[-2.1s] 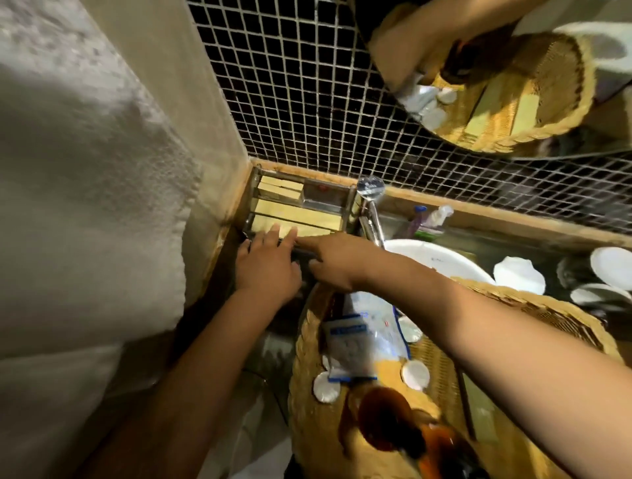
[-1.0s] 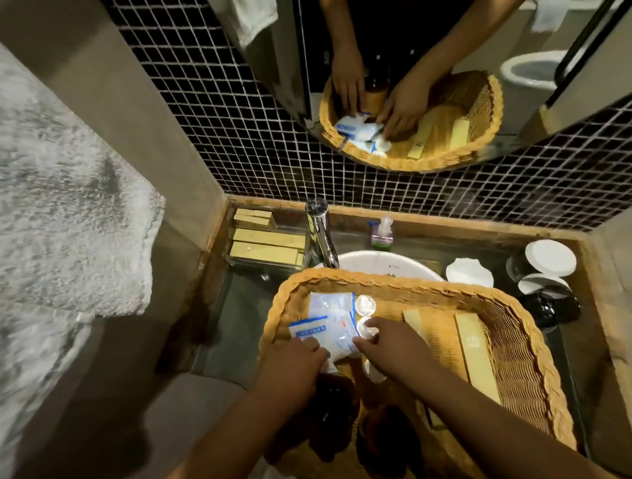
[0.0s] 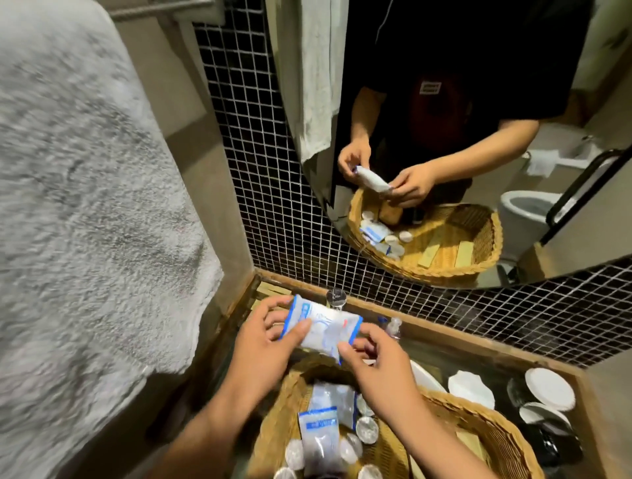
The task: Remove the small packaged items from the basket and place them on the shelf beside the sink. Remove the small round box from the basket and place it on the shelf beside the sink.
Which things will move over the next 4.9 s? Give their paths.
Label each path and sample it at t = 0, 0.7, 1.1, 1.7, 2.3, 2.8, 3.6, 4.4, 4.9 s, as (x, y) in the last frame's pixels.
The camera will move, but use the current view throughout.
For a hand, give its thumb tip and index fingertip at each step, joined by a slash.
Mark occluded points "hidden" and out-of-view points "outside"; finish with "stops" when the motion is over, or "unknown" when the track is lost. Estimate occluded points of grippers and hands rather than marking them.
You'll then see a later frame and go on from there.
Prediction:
blue and white packet: (322, 328) (294, 274) (294, 291) (297, 293) (299, 296) (306, 301) stops
small round white soap: (367, 430) (367, 430) (367, 430) (367, 430) (367, 430) (367, 430) (367, 430) (363, 428) (375, 441)
left hand: (308, 325)/(295, 303) (284, 271)/(296, 264) (284, 292)/(289, 284) (295, 301)/(293, 290) (293, 336)/(294, 299) (284, 322)/(283, 296) (331, 438)/(346, 417) (360, 452)/(354, 440) (360, 460)/(361, 430)
right hand: (342, 346)/(342, 327) (300, 272)/(297, 267) (298, 293)/(302, 292) (293, 305)/(300, 291) (282, 325)/(297, 297) (313, 360)/(309, 315) (385, 476)/(390, 438) (363, 432)/(369, 409) (370, 436)/(378, 437)

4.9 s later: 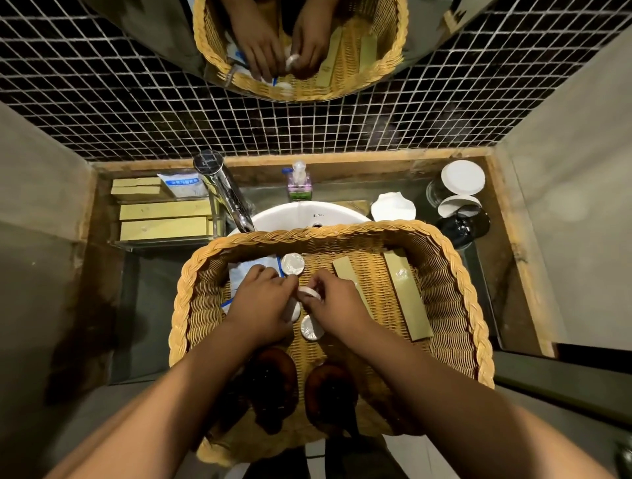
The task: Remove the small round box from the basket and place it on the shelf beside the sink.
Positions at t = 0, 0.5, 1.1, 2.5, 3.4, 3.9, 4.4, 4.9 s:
small round white soap: (309, 293) (313, 282) (345, 247) (409, 199) (393, 212) hidden hidden hidden
small round white soap: (294, 310) (291, 290) (328, 261) (384, 191) (372, 196) (396, 205) (388, 213) hidden
left hand: (297, 317)/(292, 291) (307, 309)/(298, 275) (355, 283)/(343, 231) (394, 200)/(394, 188) (386, 209)/(387, 187) (404, 214)/(409, 193) (392, 216)/(402, 208) (395, 222)/(400, 211)
right hand: (301, 293)/(310, 291) (306, 296)/(318, 276) (344, 268)/(361, 219) (407, 206)/(408, 185) (401, 216)/(400, 190) (423, 212)/(419, 204) (428, 202)/(420, 182) (427, 180)/(420, 174)

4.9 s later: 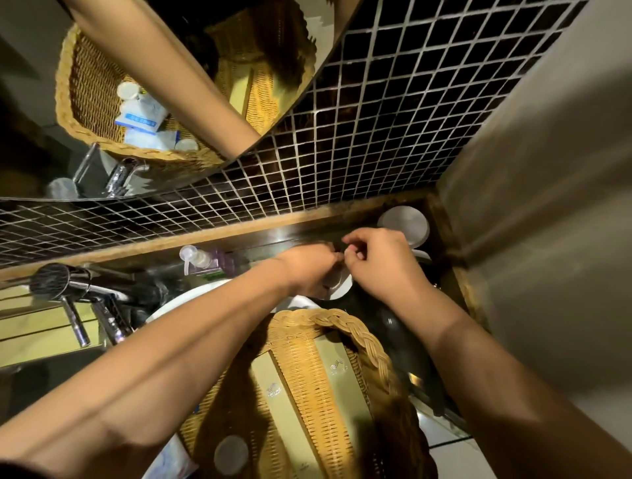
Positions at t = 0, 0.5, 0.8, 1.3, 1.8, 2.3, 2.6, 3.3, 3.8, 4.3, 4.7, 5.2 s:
small round white soap: (231, 454) (231, 454) (231, 454) (231, 458) (234, 451) (315, 283) (333, 260) (329, 276) (331, 280) (334, 282) (337, 277) (326, 273)
left hand: (329, 292)/(334, 276) (273, 292)/(276, 271) (175, 416)/(187, 394) outside/(181, 472) (177, 470)/(196, 433) (294, 336)/(303, 279) (338, 283)/(345, 239) (328, 295)/(337, 265) (337, 293)/(347, 267) (327, 280)/(343, 262) (338, 282)/(343, 258) (308, 281)/(310, 241)
right hand: (351, 246)/(343, 237) (330, 271)/(323, 256) (235, 345)/(231, 323) outside/(210, 451) (224, 453)/(222, 446) (316, 285)/(339, 245) (334, 259)/(358, 217) (388, 245)/(383, 219) (372, 262)/(364, 237) (376, 276)/(367, 253) (369, 277)/(360, 257) (341, 276)/(332, 245)

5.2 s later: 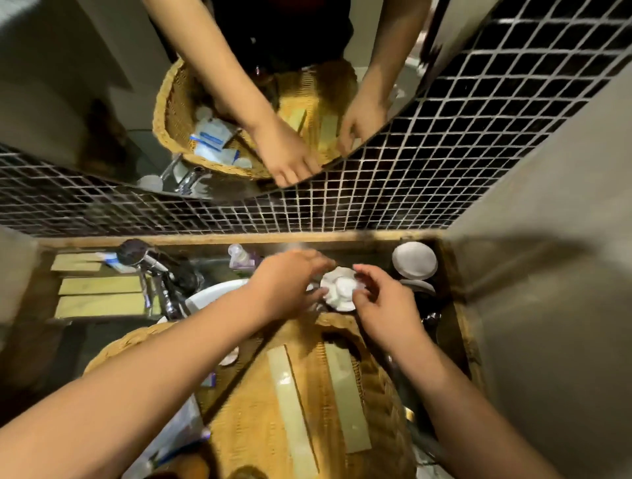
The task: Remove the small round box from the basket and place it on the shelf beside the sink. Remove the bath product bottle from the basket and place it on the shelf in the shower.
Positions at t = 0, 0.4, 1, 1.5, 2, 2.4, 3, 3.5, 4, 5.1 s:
left hand: (330, 289)/(336, 258) (217, 418)/(224, 384) outside outside outside unknown
right hand: (357, 290)/(353, 263) (242, 411)/(249, 355) outside/(263, 471) outside/(322, 463) outside unknown

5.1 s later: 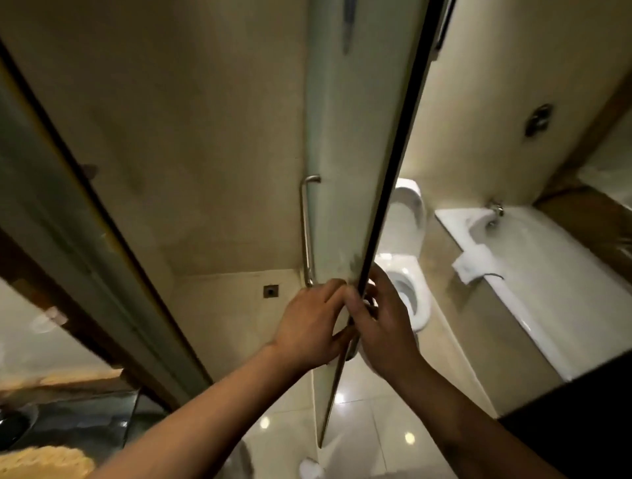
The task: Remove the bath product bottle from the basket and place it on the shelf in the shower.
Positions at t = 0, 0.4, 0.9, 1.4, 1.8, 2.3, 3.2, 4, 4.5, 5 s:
frosted glass shower door: (354, 188) (426, 161) (459, 143) (451, 147) (439, 153) (446, 143) (350, 125) stops
left hand: (358, 325)/(354, 296) (410, 303)/(426, 257) (449, 263)/(472, 215) (428, 236)/(422, 232) (424, 225)/(431, 223) (428, 222)/(435, 216) (242, 260)/(229, 238) outside outside outside
right hand: (350, 287)/(353, 262) (445, 257)/(456, 242) (472, 269)/(488, 219) (436, 248)/(435, 236) (451, 240)/(447, 225) (455, 236)/(454, 214) (240, 260)/(229, 242) outside outside outside

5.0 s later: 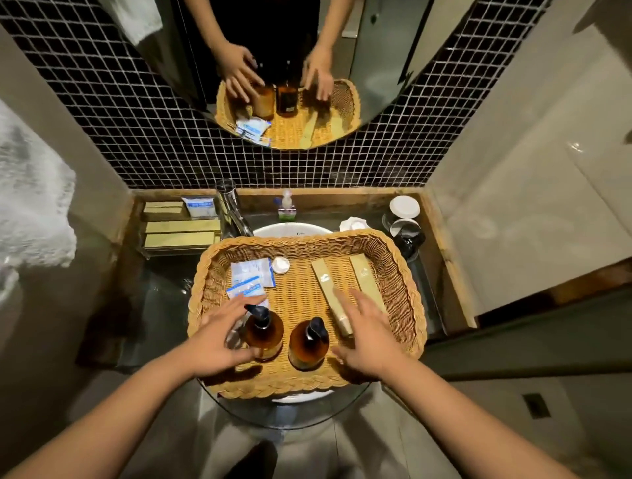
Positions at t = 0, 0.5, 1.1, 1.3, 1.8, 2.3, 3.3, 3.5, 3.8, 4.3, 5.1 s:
amber pump bottle with yellow label: (263, 334) (264, 336) (300, 322) (413, 336) hidden hidden outside outside outside outside outside
amber pump bottle with black label: (308, 344) (305, 345) (336, 334) (445, 357) outside hidden outside outside outside outside outside
left hand: (261, 349)/(265, 297) (273, 336)/(275, 309) (308, 324)/(313, 304) (432, 324)/(462, 290) unknown
right hand: (333, 348)/(335, 287) (297, 345)/(298, 320) (349, 335)/(353, 309) (506, 358)/(498, 314) unknown

